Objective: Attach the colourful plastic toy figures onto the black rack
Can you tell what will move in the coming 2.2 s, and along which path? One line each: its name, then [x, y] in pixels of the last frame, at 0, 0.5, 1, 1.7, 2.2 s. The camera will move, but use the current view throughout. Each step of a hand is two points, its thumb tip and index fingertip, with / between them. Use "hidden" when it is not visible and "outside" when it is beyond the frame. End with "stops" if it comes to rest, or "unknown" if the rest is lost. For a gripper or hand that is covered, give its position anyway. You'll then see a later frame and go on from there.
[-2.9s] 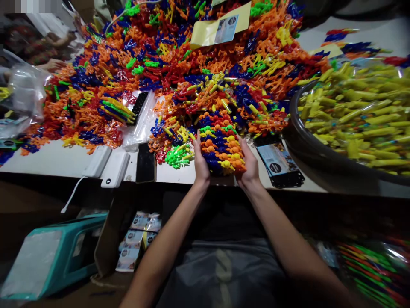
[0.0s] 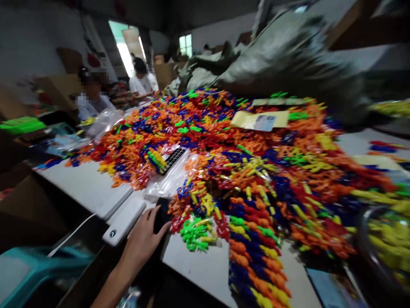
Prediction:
black smartphone: [163, 214] [165, 214] [157, 226] [127, 250] [126, 240]
left hand: [166, 217]/[162, 206] [173, 220]/[161, 204] [156, 217]/[153, 214] [131, 238]/[124, 225] [129, 235]/[124, 219]

